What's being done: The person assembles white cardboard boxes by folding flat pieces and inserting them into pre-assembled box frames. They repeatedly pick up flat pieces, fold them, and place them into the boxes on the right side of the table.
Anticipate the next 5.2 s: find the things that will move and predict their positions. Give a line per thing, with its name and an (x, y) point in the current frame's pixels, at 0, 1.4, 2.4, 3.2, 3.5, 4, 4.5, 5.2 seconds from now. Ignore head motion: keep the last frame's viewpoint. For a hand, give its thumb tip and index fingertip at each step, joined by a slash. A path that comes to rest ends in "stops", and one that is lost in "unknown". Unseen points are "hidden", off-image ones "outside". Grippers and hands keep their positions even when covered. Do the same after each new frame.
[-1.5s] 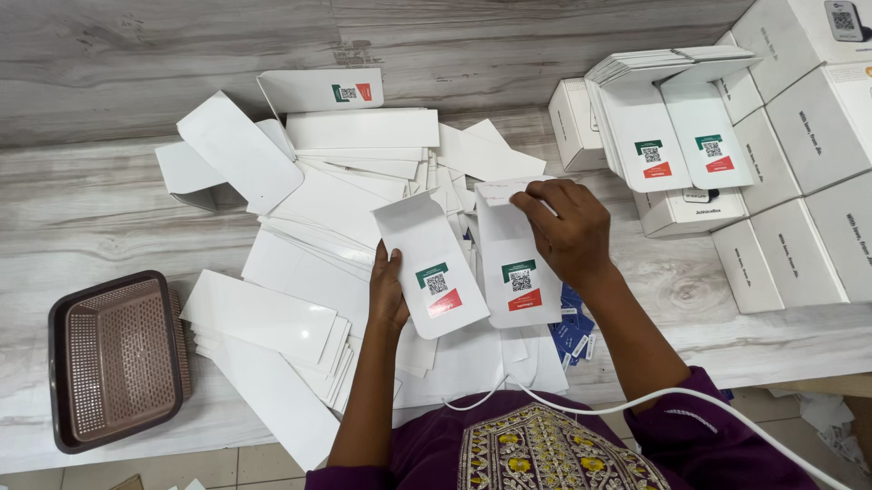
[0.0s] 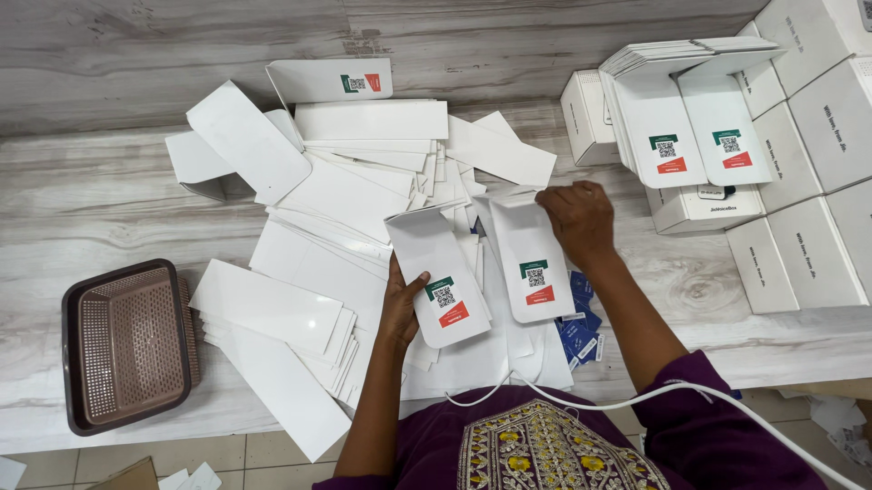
stack of white QR code stands: (439, 276) (471, 280) (541, 218) (712, 126) (706, 122) stops
white QR code stand: (331, 82) (331, 82) (331, 82) (331, 82) (331, 82) (331, 82) (331, 82) (319, 159)
left hand: (430, 277)/(403, 244) (467, 275)/(440, 245) (526, 250)/(515, 241) (680, 209)/(671, 129) (685, 208)/(672, 125) (576, 235)/(572, 202) (325, 185)/(311, 165) (309, 156)/(284, 126)
right hand: (542, 201)/(541, 200) (491, 226)/(489, 208) (559, 260)/(568, 234) (714, 203)/(712, 161) (716, 199)/(709, 158) (612, 200)/(630, 172) (403, 240)/(400, 226) (398, 234)/(433, 185)

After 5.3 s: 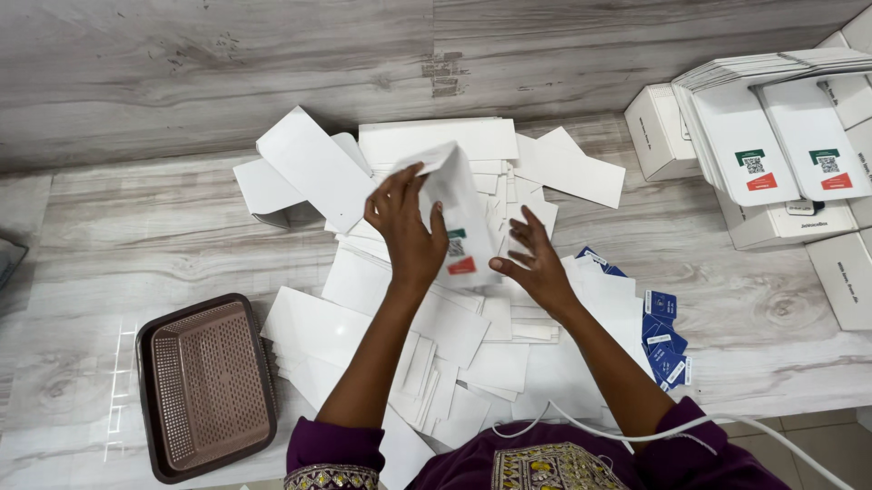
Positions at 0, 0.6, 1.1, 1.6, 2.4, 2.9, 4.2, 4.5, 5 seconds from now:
white QR code stand: (450, 218) (475, 251) (480, 242) hidden hidden hidden hidden hidden hidden
white QR code stand: (315, 166) (326, 167) (411, 229) (477, 254) (484, 257) (486, 258) hidden hidden hidden
white QR code stand: (270, 188) (270, 188) (270, 188) (270, 188) (370, 236) (384, 264) (490, 269) (495, 274) (504, 272)
white QR code stand: hidden hidden hidden hidden hidden (373, 223) (373, 223) (410, 276) (414, 279)
left hand: (436, 209)/(424, 177) (344, 208)/(323, 211) (415, 276)/(420, 269) (400, 261)/(375, 249) (358, 253)/(372, 273) (438, 289)/(424, 286) (393, 273)/(373, 252) (431, 301)/(375, 285) (390, 282)/(388, 275)
right hand: (495, 262)/(523, 214) (490, 274)/(495, 252) (499, 260)/(499, 243) (487, 271)/(488, 258) (496, 273)/(499, 254) (502, 268)/(500, 253) (501, 276)/(500, 262) (507, 279)/(504, 265) (520, 272)/(511, 265)

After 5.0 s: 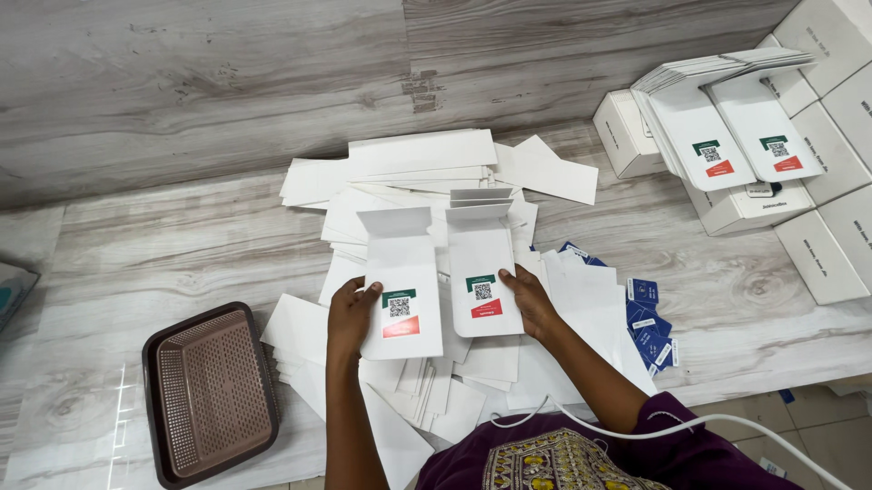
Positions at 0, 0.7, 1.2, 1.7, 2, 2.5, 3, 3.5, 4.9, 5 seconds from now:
white QR code stand: (401, 283) (517, 245) (561, 235) (686, 154) (693, 129) stops
bunch of flat white sheets: hidden hidden hidden hidden hidden hidden (395, 228) (395, 228) (378, 234) (378, 231)
left hand: (377, 286)/(376, 282) (494, 268)/(491, 248) (535, 269)/(526, 256) (672, 193)/(650, 173) (690, 209)/(653, 147) (693, 204)/(662, 150) (538, 292)/(530, 271) (380, 368)/(342, 357) (409, 272)/(389, 269) (409, 268)/(390, 262)
right hand: (500, 271)/(492, 267) (536, 281)/(541, 259) (562, 270)/(581, 246) (693, 194)/(715, 165) (713, 209)/(712, 155) (718, 195)/(730, 154) (568, 278)/(563, 267) (449, 339)/(436, 311) (424, 285)/(422, 218) (423, 279)/(419, 210)

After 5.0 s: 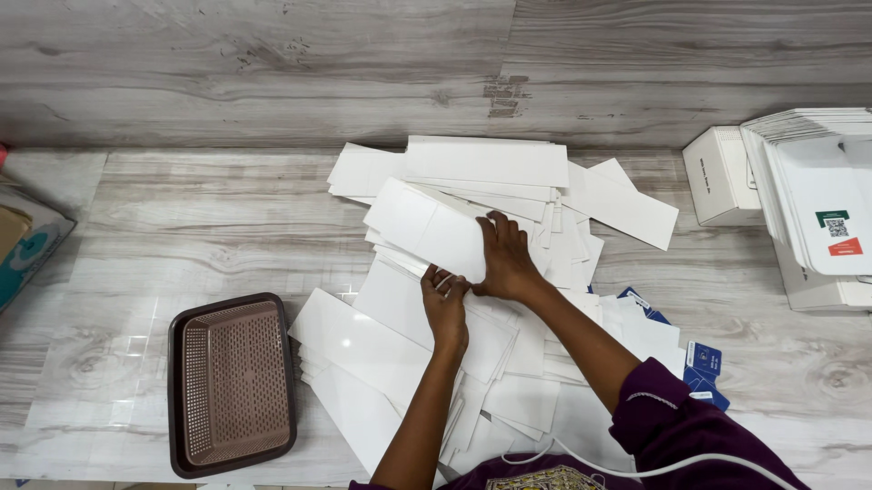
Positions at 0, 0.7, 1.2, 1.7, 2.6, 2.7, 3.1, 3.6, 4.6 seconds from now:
bunch of flat white sheets: (433, 231) (437, 235) (431, 255) (430, 255) (418, 264) (423, 245) (439, 251) (435, 258) (618, 270)
left hand: (460, 280)/(438, 266) (462, 285)/(443, 270) (452, 302)/(424, 282) (446, 294)/(422, 286) (446, 288)/(426, 277) (444, 290)/(420, 284) (464, 294)/(434, 286) (467, 302)/(434, 287) (589, 332)/(581, 302)
right hand: (474, 295)/(483, 219) (468, 295)/(491, 227) (461, 317)/(482, 251) (453, 305)/(467, 244) (474, 280)/(477, 265) (472, 277)/(477, 258) (479, 287)/(488, 247) (487, 291)/(496, 272) (629, 335)/(626, 318)

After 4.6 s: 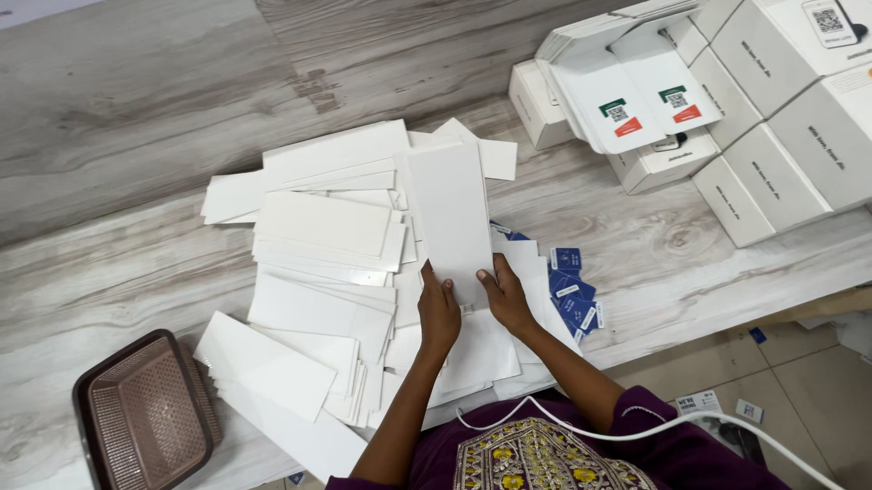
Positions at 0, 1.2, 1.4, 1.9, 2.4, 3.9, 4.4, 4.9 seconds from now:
bunch of flat white sheets: (451, 220) (611, 118) (612, 111) (594, 89) (591, 83) (601, 84) stops
left hand: (445, 282)/(433, 258) (581, 196)/(546, 127) (571, 182)/(545, 114) (560, 139)/(516, 83) (562, 125)/(515, 75) (579, 119)/(527, 94) (503, 252)/(483, 238) (362, 287)/(349, 275)
right hand: (481, 272)/(479, 260) (643, 146)/(657, 112) (645, 136)/(657, 108) (640, 110)/(656, 87) (661, 97)/(655, 68) (645, 107)/(652, 88) (538, 222)/(540, 195) (372, 262)/(360, 221)

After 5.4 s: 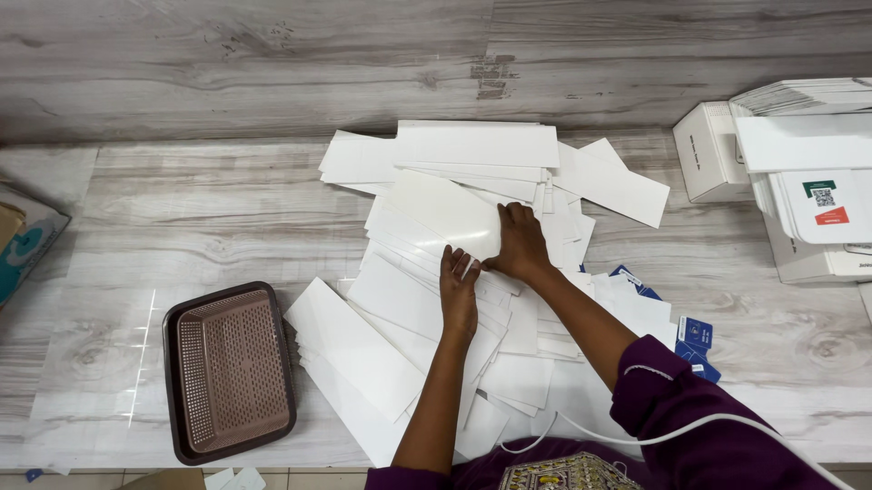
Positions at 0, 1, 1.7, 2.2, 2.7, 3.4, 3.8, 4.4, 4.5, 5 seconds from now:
bunch of flat white sheets: (443, 222) (440, 230) (443, 245) (456, 221) (438, 244) (462, 255) (541, 262) (657, 258) (691, 255) (854, 178)
left hand: (477, 264)/(449, 247) (477, 271)/(466, 267) (472, 277)/(441, 268) (481, 258)/(447, 256) (464, 272)/(445, 272) (470, 278)/(456, 266) (518, 288)/(509, 270) (596, 314)/(573, 289) (619, 311)/(597, 289) (756, 183)/(728, 169)
right hand: (482, 268)/(501, 205) (479, 274)/(495, 214) (461, 267)/(483, 238) (482, 252)/(499, 215) (460, 267)/(477, 224) (476, 265)/(501, 235) (546, 286)/(554, 248) (636, 294)/(649, 264) (667, 290)/(685, 266) (847, 204)/(845, 197)

